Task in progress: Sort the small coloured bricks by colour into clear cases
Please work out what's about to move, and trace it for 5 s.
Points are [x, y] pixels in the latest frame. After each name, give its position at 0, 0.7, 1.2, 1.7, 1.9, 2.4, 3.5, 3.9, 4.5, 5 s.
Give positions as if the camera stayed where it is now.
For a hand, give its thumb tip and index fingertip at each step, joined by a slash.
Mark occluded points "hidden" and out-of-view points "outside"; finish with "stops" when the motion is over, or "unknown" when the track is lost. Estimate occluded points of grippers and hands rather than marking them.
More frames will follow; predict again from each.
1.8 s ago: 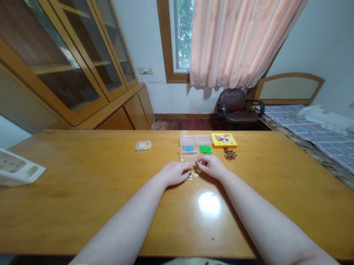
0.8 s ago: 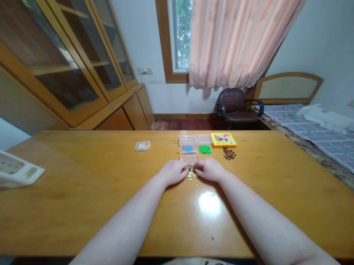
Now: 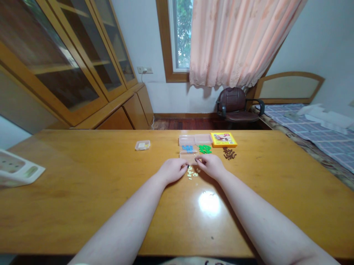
left hand: [187, 167]/[188, 168] [190, 177]/[196, 176] [190, 177]/[195, 177] [187, 172]/[192, 169] [187, 165]/[191, 162] [185, 162]/[185, 163] [184, 166]/[185, 166] [187, 176]/[187, 177] stops
right hand: [197, 162]/[196, 162] [198, 162]/[205, 171] [197, 162]/[202, 170] [203, 170]/[201, 169] [202, 173]/[200, 172] [206, 172]/[203, 172] [203, 164]/[200, 163] [202, 173]/[200, 173] stops

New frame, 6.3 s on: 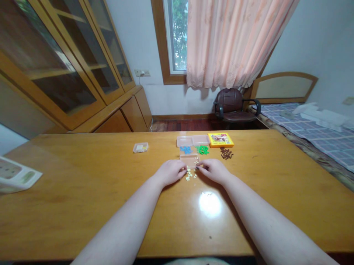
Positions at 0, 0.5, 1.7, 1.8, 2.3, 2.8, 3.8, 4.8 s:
left hand: [185, 170]/[185, 171] [186, 172]/[187, 172] [187, 177]/[189, 177] [188, 177]/[188, 177] [185, 166]/[186, 164] [188, 175]/[191, 174] [186, 173]/[189, 173] [186, 170]/[187, 170]
right hand: [199, 168]/[197, 167] [199, 175]/[194, 176] [197, 177]/[194, 178] [197, 177]/[194, 178] [197, 177]/[194, 178] [197, 172]/[196, 173] stops

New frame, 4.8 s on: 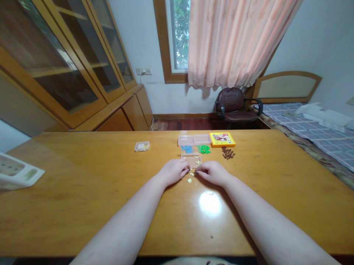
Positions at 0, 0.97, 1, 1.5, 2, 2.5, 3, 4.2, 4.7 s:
left hand: [187, 169]/[188, 170] [187, 172]/[189, 172] [187, 173]/[189, 172] [188, 173]/[189, 173] [187, 173]/[188, 174] [183, 165]/[185, 164] [184, 174]/[184, 174] stops
right hand: [197, 172]/[195, 172] [197, 176]/[195, 177] [197, 176]/[195, 177] [197, 174]/[196, 175] [198, 170]/[195, 171] [196, 178]/[191, 178] [197, 175]/[196, 176] [196, 181]/[191, 180] [197, 175]/[195, 176]

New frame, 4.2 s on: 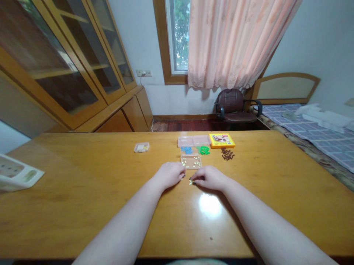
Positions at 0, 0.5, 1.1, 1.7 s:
left hand: [183, 174]/[183, 175] [182, 174]/[182, 175] [184, 169]/[183, 170] [192, 186]/[193, 182]
right hand: [196, 182]/[190, 181] [196, 176]/[194, 177] stops

